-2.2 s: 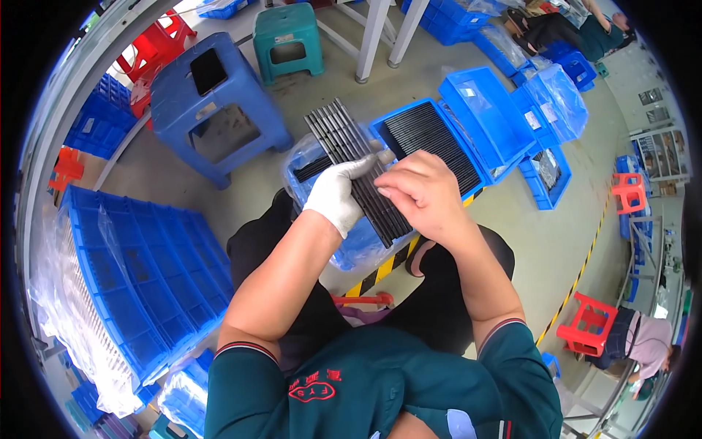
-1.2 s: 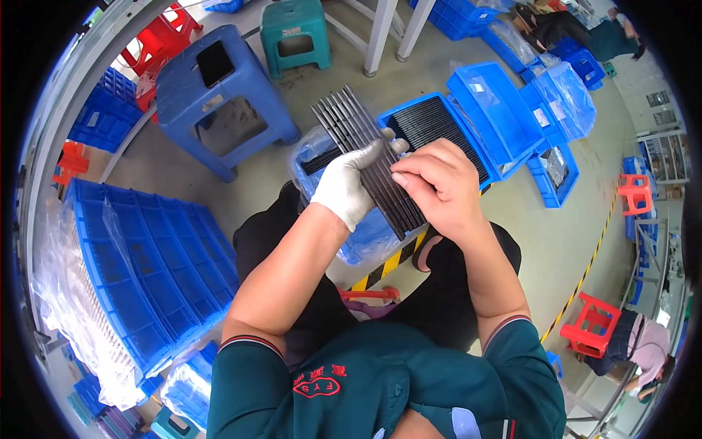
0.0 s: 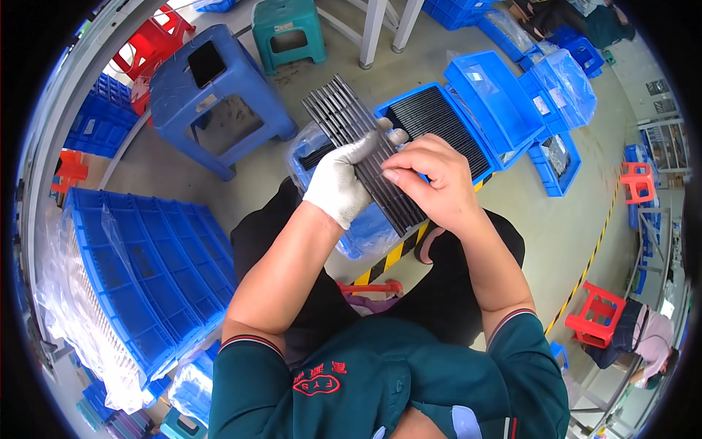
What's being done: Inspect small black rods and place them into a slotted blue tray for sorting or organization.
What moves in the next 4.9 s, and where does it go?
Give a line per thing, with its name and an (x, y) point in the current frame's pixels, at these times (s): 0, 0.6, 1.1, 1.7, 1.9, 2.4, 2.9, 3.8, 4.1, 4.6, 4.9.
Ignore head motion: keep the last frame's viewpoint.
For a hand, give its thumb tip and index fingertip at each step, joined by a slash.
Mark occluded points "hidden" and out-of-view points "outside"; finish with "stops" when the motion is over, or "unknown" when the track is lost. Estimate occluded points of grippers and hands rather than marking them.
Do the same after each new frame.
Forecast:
bundle of black rods: (364, 154) (363, 157) (354, 152) (354, 150) (354, 156) (377, 178) (396, 171) (435, 139) (433, 129) hidden hidden
left hand: (367, 132)/(384, 123) (369, 134)/(383, 128) (366, 140)/(378, 134) (361, 141)/(373, 133) (362, 145)/(373, 139) (388, 157)/(387, 166) (411, 173)/(405, 173) (433, 143)/(428, 138) (432, 134)/(430, 126) (433, 140)/(436, 132) (436, 147)/(439, 138)
right hand: (394, 173)/(392, 165) (393, 175)/(391, 167) (382, 186)/(383, 179) (375, 184)/(374, 178) (378, 181)/(381, 175) (448, 256)/(449, 250) (469, 276)/(473, 265) (529, 250)/(532, 239) stops

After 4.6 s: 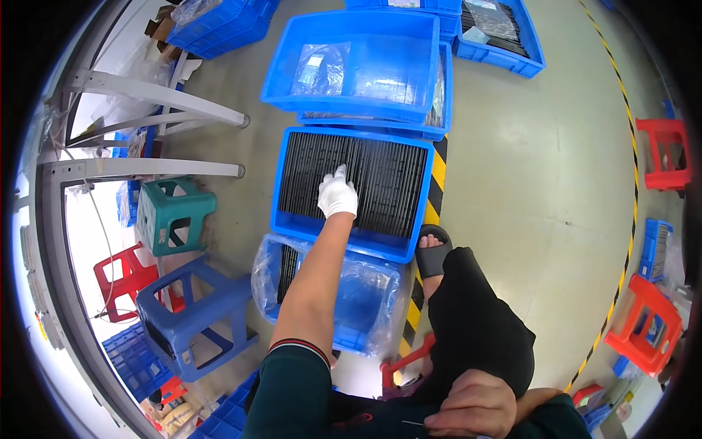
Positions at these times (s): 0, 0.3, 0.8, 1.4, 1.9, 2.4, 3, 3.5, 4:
thin metal needle tool: (414, 423) (411, 424) (411, 423) (415, 426) (418, 431) (413, 431) (406, 438) outside (376, 427)
left hand: (347, 183)/(342, 168) (357, 184)/(352, 170) (351, 184)/(350, 173) (323, 203)/(322, 206) (316, 213)/(330, 213) (312, 209)/(327, 210) (411, 226)/(408, 205) (358, 281)/(342, 269) (308, 280)/(286, 271)
right hand: (436, 434)/(437, 419) (432, 434)/(434, 421) (434, 436)/(433, 421) (438, 438)/(437, 424) outside/(442, 429) outside/(434, 428) outside/(427, 433) outside (379, 434)/(382, 426)

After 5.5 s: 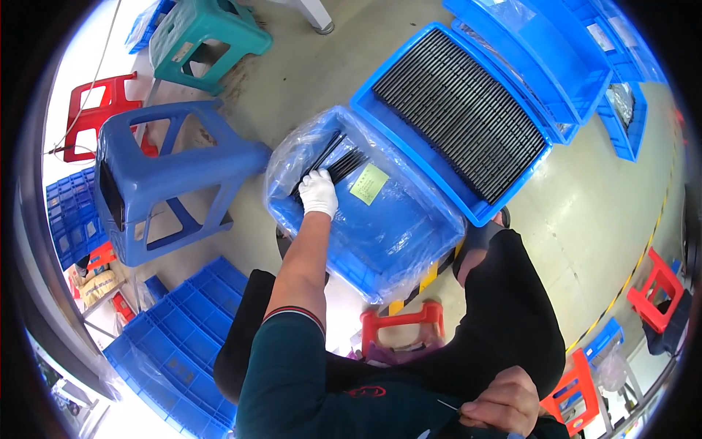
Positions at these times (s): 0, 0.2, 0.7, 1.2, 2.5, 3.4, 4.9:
bundle of black rods: (329, 172) (328, 173) (327, 165) (330, 160) (325, 165) (327, 176) (259, 176)
thin metal needle tool: (451, 406) (451, 404) (453, 412) (457, 416) hidden hidden (461, 438)
left hand: (323, 183)/(319, 174) (324, 179)/(322, 177) (321, 173)/(318, 162) (334, 161)/(327, 157) (316, 169)/(315, 167) (335, 174)/(329, 173) (269, 164)/(266, 161)
right hand: (459, 415)/(477, 405) (460, 413)/(478, 403) (462, 422)/(481, 410) (461, 425)/(471, 415) (474, 417)/(472, 396) (474, 426)/(477, 404) outside/(475, 433)

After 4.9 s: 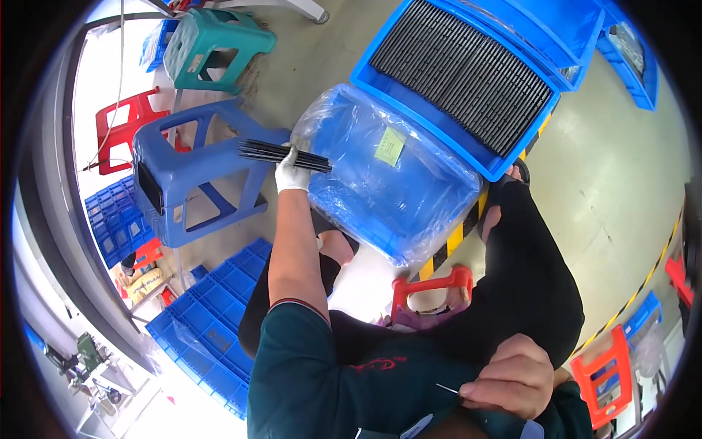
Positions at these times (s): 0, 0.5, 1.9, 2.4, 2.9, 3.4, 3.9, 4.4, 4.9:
bundle of black rods: (286, 156) (290, 163) (300, 195) (389, 198) (367, 198) hidden hidden hidden (318, 158)
thin metal needle tool: (450, 390) (438, 377) hidden hidden hidden hidden hidden hidden hidden
left hand: (296, 145)/(293, 143) (287, 146)/(287, 145) (291, 183)/(297, 186) (395, 200)/(392, 197) (509, 181)/(503, 179) (465, 166)/(461, 167) (414, 177)/(412, 182) (380, 182)/(381, 189) (323, 163)/(329, 171)
right hand: (461, 399)/(466, 386) (451, 384)/(454, 373) (352, 163)/(352, 159) (485, 312)/(482, 308) (447, 346)/(453, 334) (446, 351)/(457, 345) (424, 356)/(437, 351) (421, 350)/(429, 343) (437, 285)/(446, 276)

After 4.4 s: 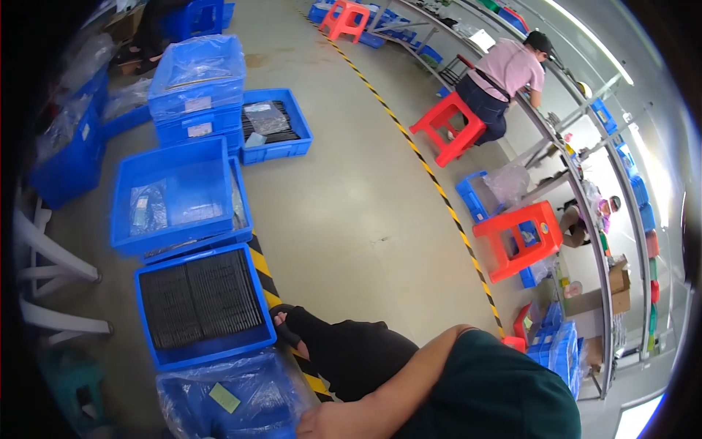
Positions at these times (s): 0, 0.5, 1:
bundle of black rods: hidden (198, 433) outside
left hand: (250, 409)/(256, 412) (204, 434)/(212, 435) outside
right hand: outside (296, 431)/(292, 423) (255, 422)/(250, 420)

